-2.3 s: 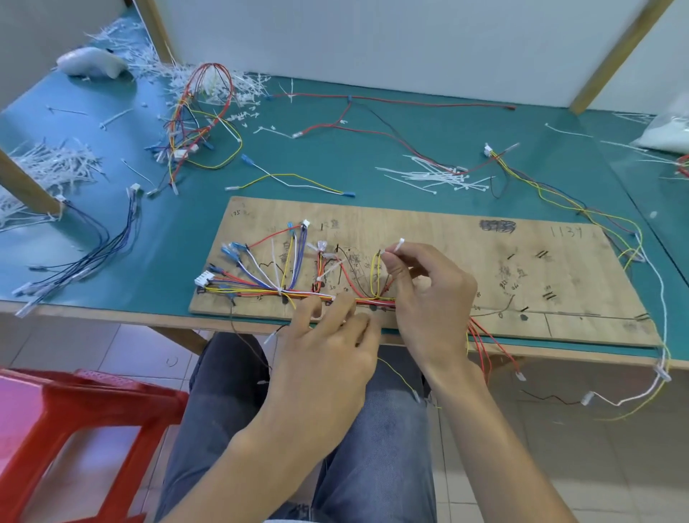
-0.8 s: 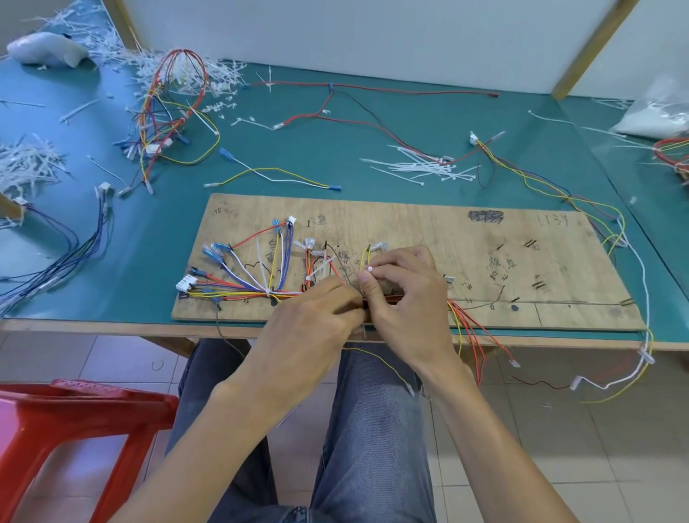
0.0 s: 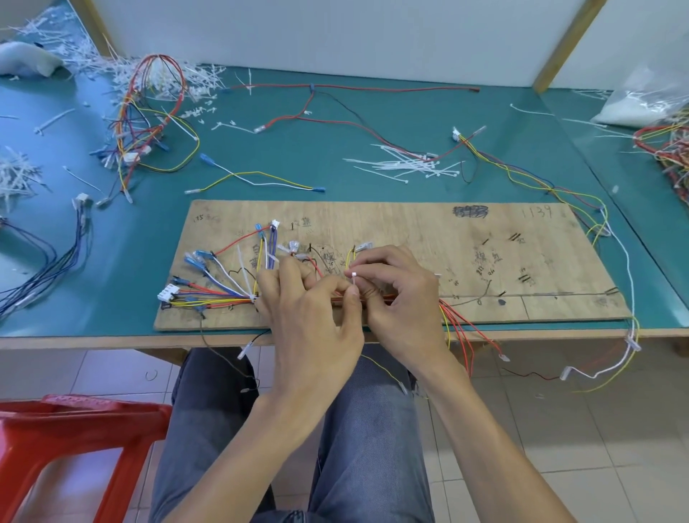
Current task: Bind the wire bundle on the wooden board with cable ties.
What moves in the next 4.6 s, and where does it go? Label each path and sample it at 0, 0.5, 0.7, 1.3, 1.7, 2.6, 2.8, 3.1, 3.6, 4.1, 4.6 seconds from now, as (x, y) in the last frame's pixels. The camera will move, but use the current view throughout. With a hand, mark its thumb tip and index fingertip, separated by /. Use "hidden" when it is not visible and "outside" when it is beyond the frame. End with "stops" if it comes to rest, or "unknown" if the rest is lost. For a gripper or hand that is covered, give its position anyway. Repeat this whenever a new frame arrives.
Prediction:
left hand: (349, 285)/(349, 294) (349, 279)/(350, 285) (346, 280)/(348, 286) (345, 275)/(345, 284) (341, 273)/(338, 270) (342, 261)/(345, 270) (329, 254)/(337, 263) (341, 255)/(349, 266) (346, 259)/(358, 252) (343, 259)/(357, 251) (341, 276)/(330, 253)
right hand: (361, 279)/(351, 276) (362, 280)/(353, 277) (363, 279)/(354, 277) (360, 281)/(352, 282) (346, 286)/(345, 282) (344, 284)/(347, 287) (345, 293)/(344, 293) (344, 300)/(344, 299) (348, 296)/(344, 300) (346, 291)/(343, 298) (394, 216)/(394, 217)

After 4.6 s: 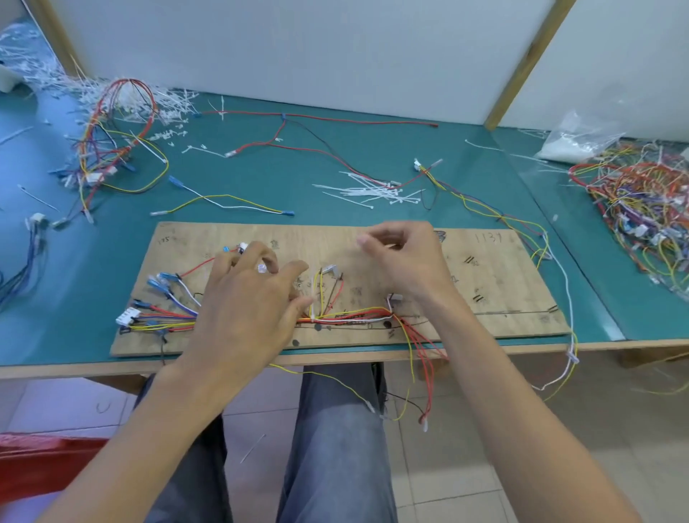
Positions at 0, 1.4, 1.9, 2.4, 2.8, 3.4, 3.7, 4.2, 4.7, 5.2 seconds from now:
white cable tie: hidden (358, 274) (390, 288) (389, 272) (381, 292) (385, 291) (386, 294) (384, 292) (384, 294) (375, 293)
left hand: (308, 298)/(297, 276) (348, 290)/(339, 298) (383, 285)/(377, 301) (348, 324)/(352, 323) (349, 319)/(356, 315) (397, 346)/(389, 340) (392, 337)/(389, 341) (387, 301)/(374, 293) (382, 296)/(360, 297) (378, 293)/(371, 288)
right hand: (359, 241)/(359, 241) (363, 273)/(358, 269) (385, 289)/(384, 286) (390, 258)/(392, 260) (378, 286)/(378, 281) (382, 300)/(387, 302) (384, 301)/(386, 304) (384, 303)/(384, 297) (384, 303)/(383, 299) (377, 314)/(378, 304)

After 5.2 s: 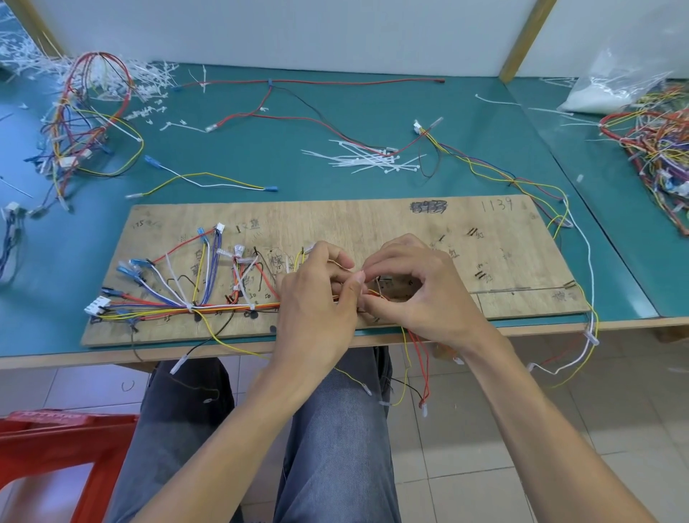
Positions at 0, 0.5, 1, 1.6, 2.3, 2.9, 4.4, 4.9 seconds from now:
white cable tie: (358, 273) (364, 281) (363, 278) (372, 273) (375, 273) (370, 271) (374, 265) (374, 265)
yellow and black wire pair: (239, 349) (239, 349) (239, 349) (239, 349) (239, 349) (239, 349) (239, 378) (265, 374)
left hand: (361, 273)/(352, 268) (367, 267)/(367, 277) (361, 260)/(360, 274) (363, 240)/(365, 249) (367, 259)/(374, 262) (372, 270)/(364, 259) (183, 379)/(203, 396) (251, 366)/(239, 382)
right hand: (362, 296)/(363, 285) (361, 291)/(365, 284) (364, 281)/(364, 288) (372, 292)/(372, 295) (371, 293)/(368, 293) (370, 295)/(368, 291) (216, 405)/(211, 435) (236, 397)/(234, 415)

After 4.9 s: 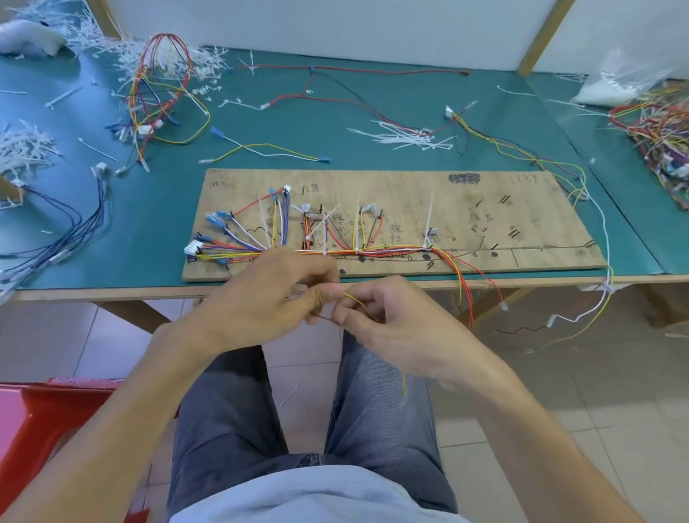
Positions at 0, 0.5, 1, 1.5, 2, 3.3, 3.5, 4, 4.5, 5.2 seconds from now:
yellow and black wire pair: (350, 299) (362, 253) (377, 243) (394, 252) (383, 241) (378, 256) (375, 256) (377, 248) stops
left hand: (345, 286)/(330, 303) (289, 249)/(277, 269) (290, 260)/(304, 256) (337, 253)/(338, 267) (332, 252)/(336, 257) (328, 263)/(324, 262) (325, 267)/(327, 266) (330, 265)/(323, 273) stops
right hand: (333, 310)/(330, 327) (406, 271)/(408, 280) (419, 266)/(415, 261) (440, 273)/(432, 264) (431, 248)/(426, 241) (432, 262)/(436, 265) (435, 259)/(436, 260) (440, 223)/(442, 225) (405, 138)/(408, 140) (390, 126)/(396, 116)

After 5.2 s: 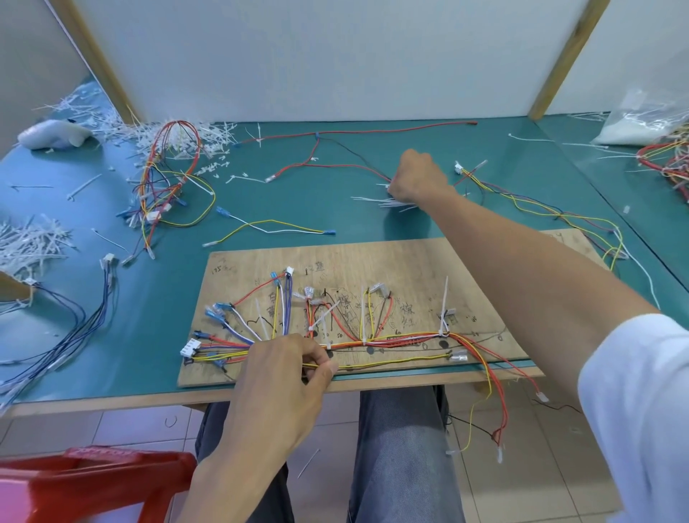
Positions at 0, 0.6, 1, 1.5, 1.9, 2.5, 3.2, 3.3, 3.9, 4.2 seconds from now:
white cable tie: hidden (382, 142) (362, 275) (354, 335) (352, 371) (353, 360) (352, 375) (355, 384) (354, 370) (357, 377)
yellow and black wire pair: (377, 363) (375, 364) (371, 366) (357, 371) (348, 365) (331, 369) (366, 369) (370, 370) (375, 370) (378, 369)
left hand: (338, 358)/(327, 369) (338, 360)/(328, 371) (332, 358)/(326, 368) (329, 362)/(325, 374) (328, 359)/(323, 366) (352, 357)/(349, 357) (349, 360)/(349, 368) (349, 361)/(348, 373) (351, 362)/(348, 374) (354, 362)/(353, 364)
right hand: (398, 188)/(404, 178) (393, 146)/(386, 145) (363, 252)/(365, 256) (372, 307)/(371, 310) (358, 335)/(357, 331) (364, 358)/(368, 347) (366, 391)/(361, 363) (368, 392)/(363, 366) (374, 392)/(359, 389) (369, 392)/(357, 402)

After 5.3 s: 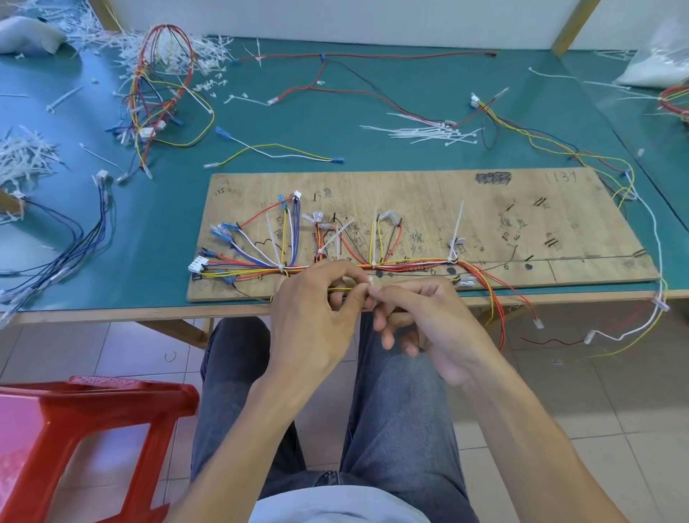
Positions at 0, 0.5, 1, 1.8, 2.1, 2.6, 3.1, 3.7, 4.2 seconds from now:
white cable tie: (371, 283) (359, 286) (366, 296) (362, 292) (362, 294) (358, 274) (357, 250) (353, 259) (362, 255)
yellow and black wire pair: (342, 289) (338, 287) (336, 286) (342, 277) (364, 286) (362, 284) (364, 287) (348, 290) (352, 286)
left hand: (366, 286)/(366, 285) (358, 288)/(372, 278) (362, 283)/(371, 278) (349, 273)/(359, 266) (359, 264)/(357, 273) (322, 229)/(333, 228) (324, 243)/(344, 226) (340, 222)/(344, 230) (325, 283)/(331, 277)
right hand: (371, 289)/(370, 311) (365, 276)/(370, 278) (363, 276)/(373, 268) (350, 276)/(365, 271) (352, 280)/(377, 278) (354, 288)/(368, 278) (379, 291)/(375, 292) (378, 292)/(365, 289) (372, 271)/(376, 263)

